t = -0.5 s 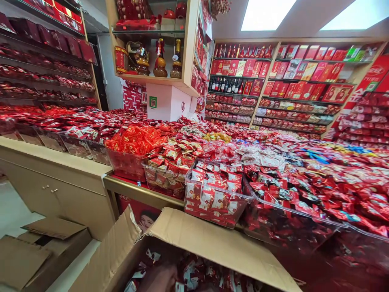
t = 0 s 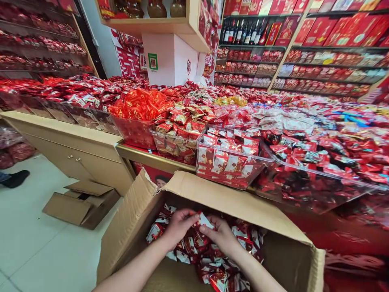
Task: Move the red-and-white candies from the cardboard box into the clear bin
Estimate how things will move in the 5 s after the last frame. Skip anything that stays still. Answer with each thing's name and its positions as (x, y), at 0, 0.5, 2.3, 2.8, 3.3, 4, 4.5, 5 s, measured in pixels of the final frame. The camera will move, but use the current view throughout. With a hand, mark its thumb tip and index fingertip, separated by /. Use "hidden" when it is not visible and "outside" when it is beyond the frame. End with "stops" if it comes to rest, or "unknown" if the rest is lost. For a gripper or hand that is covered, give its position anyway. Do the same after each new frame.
red-and-white candy packet: (205, 221) (203, 222) (226, 123) (220, 130) hidden hidden hidden hidden
red-and-white candy packet: hidden hidden hidden hidden hidden (201, 225) (198, 232) (201, 220)
right hand: (201, 227)/(200, 225) (203, 225)/(201, 227) (237, 134)/(238, 138) (227, 133)/(226, 137) (208, 259)/(198, 251) (204, 232)/(202, 230) (206, 231)/(208, 241) (210, 227)/(210, 234)

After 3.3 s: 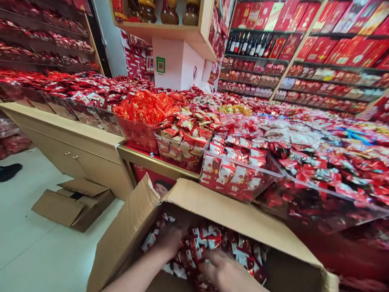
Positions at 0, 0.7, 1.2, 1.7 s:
red-and-white candy packet: hidden (202, 239) (200, 247) (204, 233)
left hand: (181, 243)/(187, 240) (206, 235)/(204, 231) (204, 231)/(202, 235) (208, 239)/(207, 230)
right hand: (210, 280)/(199, 269) (207, 247)/(204, 245) (208, 247)/(210, 258) (213, 242)/(212, 249)

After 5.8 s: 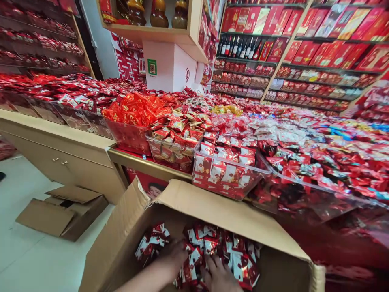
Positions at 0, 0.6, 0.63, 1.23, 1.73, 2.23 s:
red-and-white candy packet: hidden (215, 245) (216, 246) (207, 252) stops
left hand: (191, 264)/(193, 263) (206, 251)/(206, 243) (206, 249)/(206, 244) (208, 248)/(206, 243) (206, 243)/(205, 245) (210, 255)/(207, 241)
right hand: (210, 278)/(200, 270) (209, 250)/(211, 240) (210, 250)/(212, 239) (214, 244)/(213, 242) (212, 246)/(212, 250) (213, 244)/(213, 248)

